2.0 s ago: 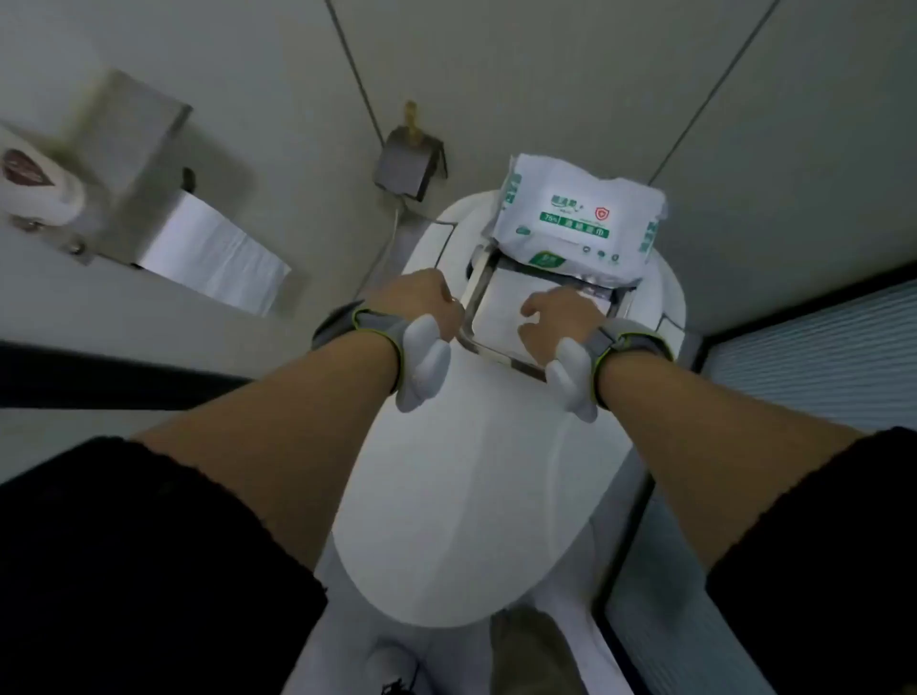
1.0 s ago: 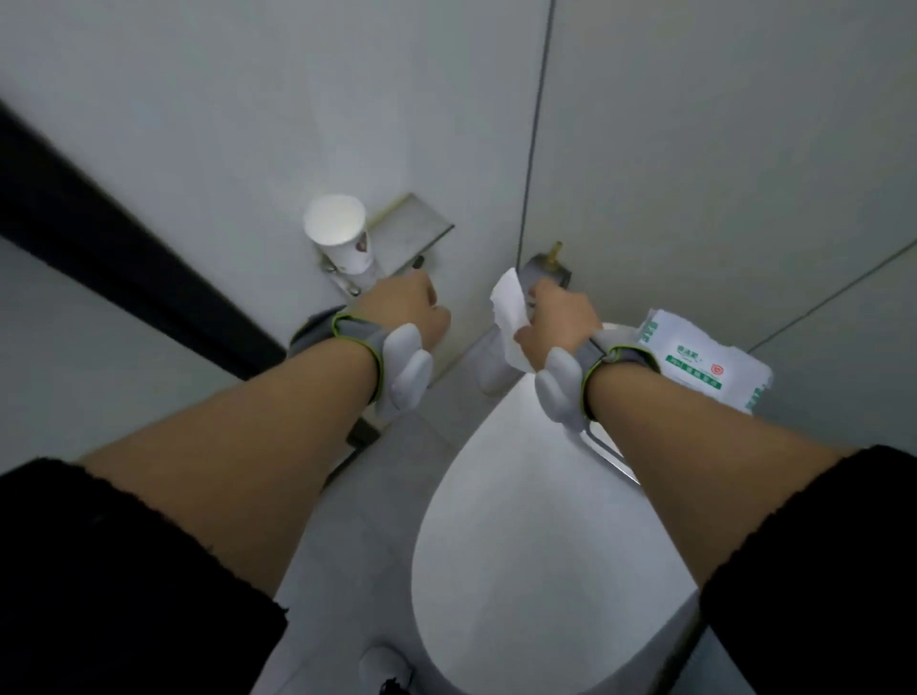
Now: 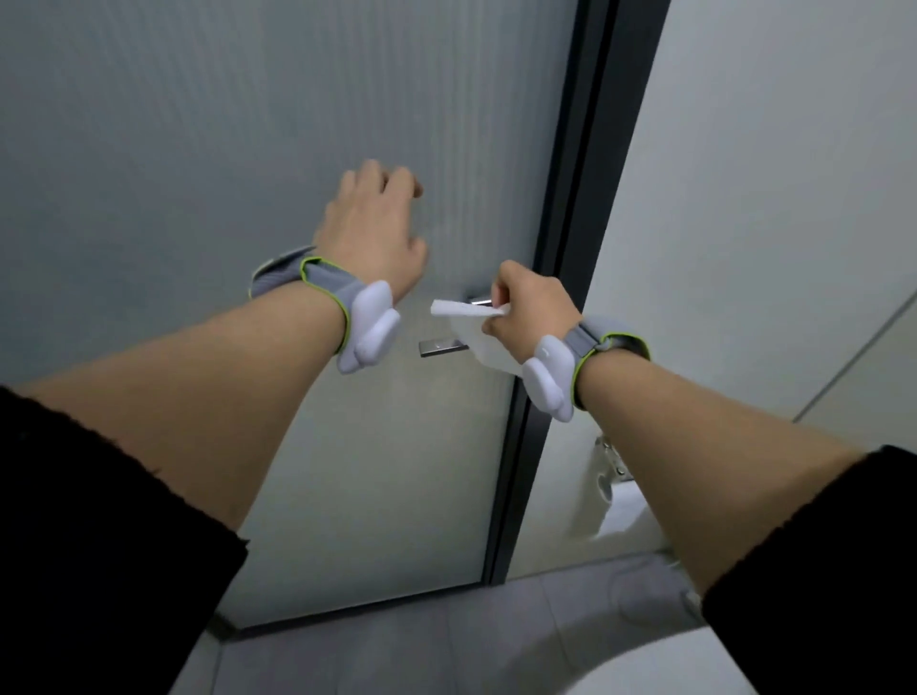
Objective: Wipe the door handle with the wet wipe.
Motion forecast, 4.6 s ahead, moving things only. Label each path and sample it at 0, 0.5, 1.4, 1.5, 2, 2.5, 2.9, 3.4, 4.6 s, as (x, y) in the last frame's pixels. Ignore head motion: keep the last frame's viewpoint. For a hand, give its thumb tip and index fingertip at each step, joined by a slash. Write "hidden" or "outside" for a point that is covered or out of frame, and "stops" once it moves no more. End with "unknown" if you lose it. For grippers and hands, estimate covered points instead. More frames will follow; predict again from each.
white wet wipe: (480, 334) (445, 339) (432, 363) (431, 359) (433, 357) (437, 351) (504, 323) (512, 313) (516, 355)
left hand: (412, 231)/(408, 186) (388, 232)/(413, 152) (394, 248)/(434, 158) (395, 248)/(445, 166) (425, 278)/(459, 192) (422, 278)/(458, 193) (425, 262)/(460, 182) (455, 277)/(477, 176) (420, 266)/(458, 182)
right hand: (495, 319)/(506, 309) (451, 308)/(456, 295) (431, 345)/(424, 343) (437, 349)/(427, 342) (440, 351)/(430, 345) (450, 344)/(439, 343) (527, 327)/(513, 328) (518, 302)/(525, 306) (514, 319)/(524, 342)

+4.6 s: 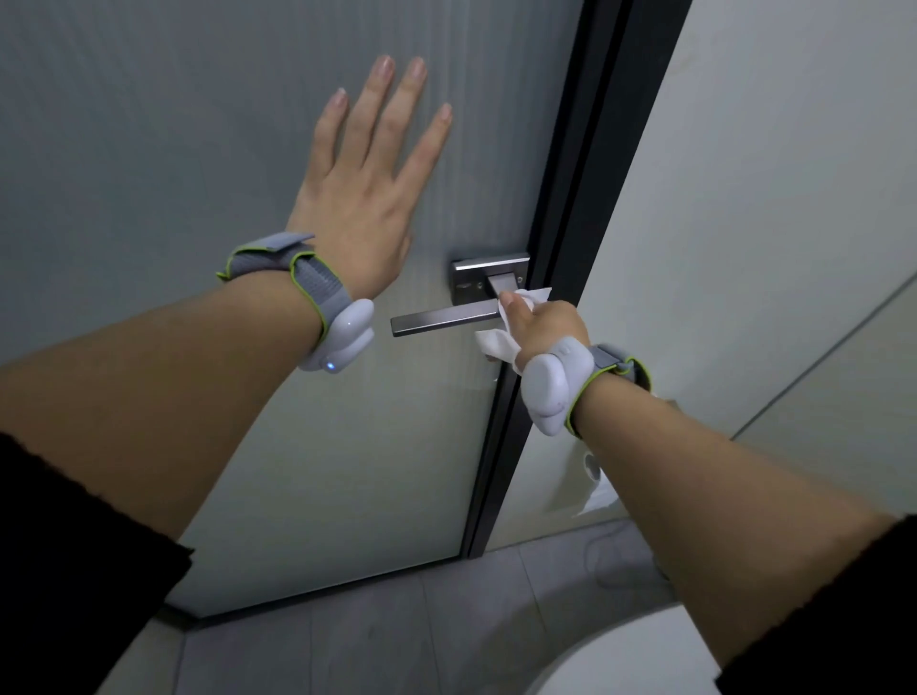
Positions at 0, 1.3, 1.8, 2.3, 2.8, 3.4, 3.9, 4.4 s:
white wet wipe: (507, 330) (441, 350) (428, 351) (403, 354) (499, 324) (493, 341) (581, 400) (750, 532)
left hand: (389, 217)/(439, 97) (367, 225)/(425, 114) (373, 229)/(427, 120) (372, 228)/(427, 120) (375, 235)/(423, 121) (381, 241)/(423, 122) (585, 299)/(558, 307) (810, 470)/(763, 492)
right hand: (506, 287)/(516, 314) (437, 297)/(456, 333) (428, 289)/(454, 325) (402, 295)/(442, 330) (518, 262)/(526, 305) (482, 283)/(491, 312) (576, 381)/(572, 382) (757, 512)/(740, 524)

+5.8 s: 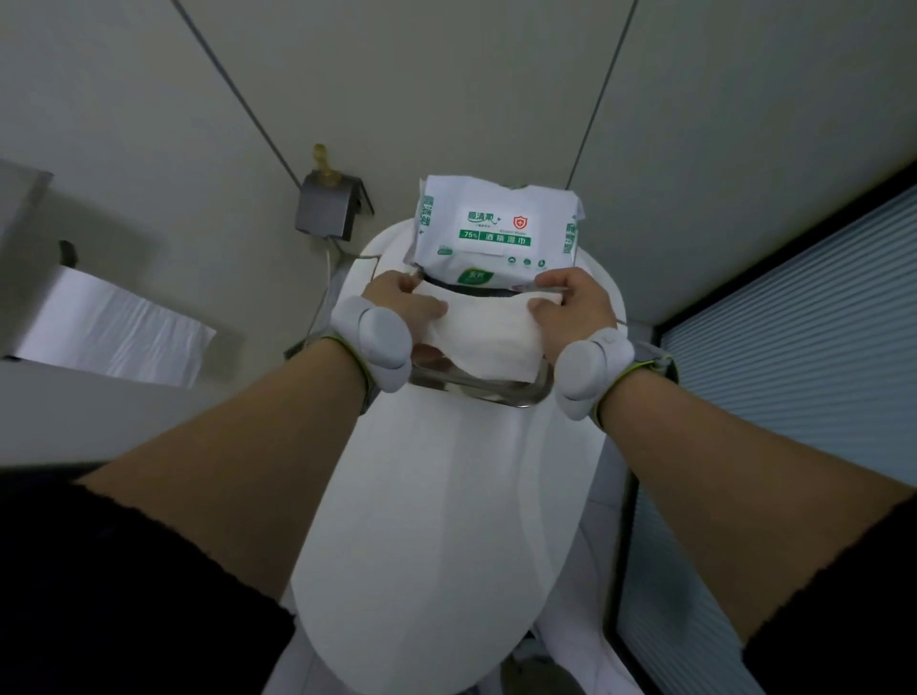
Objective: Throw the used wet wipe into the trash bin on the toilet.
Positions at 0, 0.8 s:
left hand: (447, 303)/(429, 292) (460, 333)/(466, 320)
right hand: (534, 297)/(534, 280) (516, 336)/(505, 328)

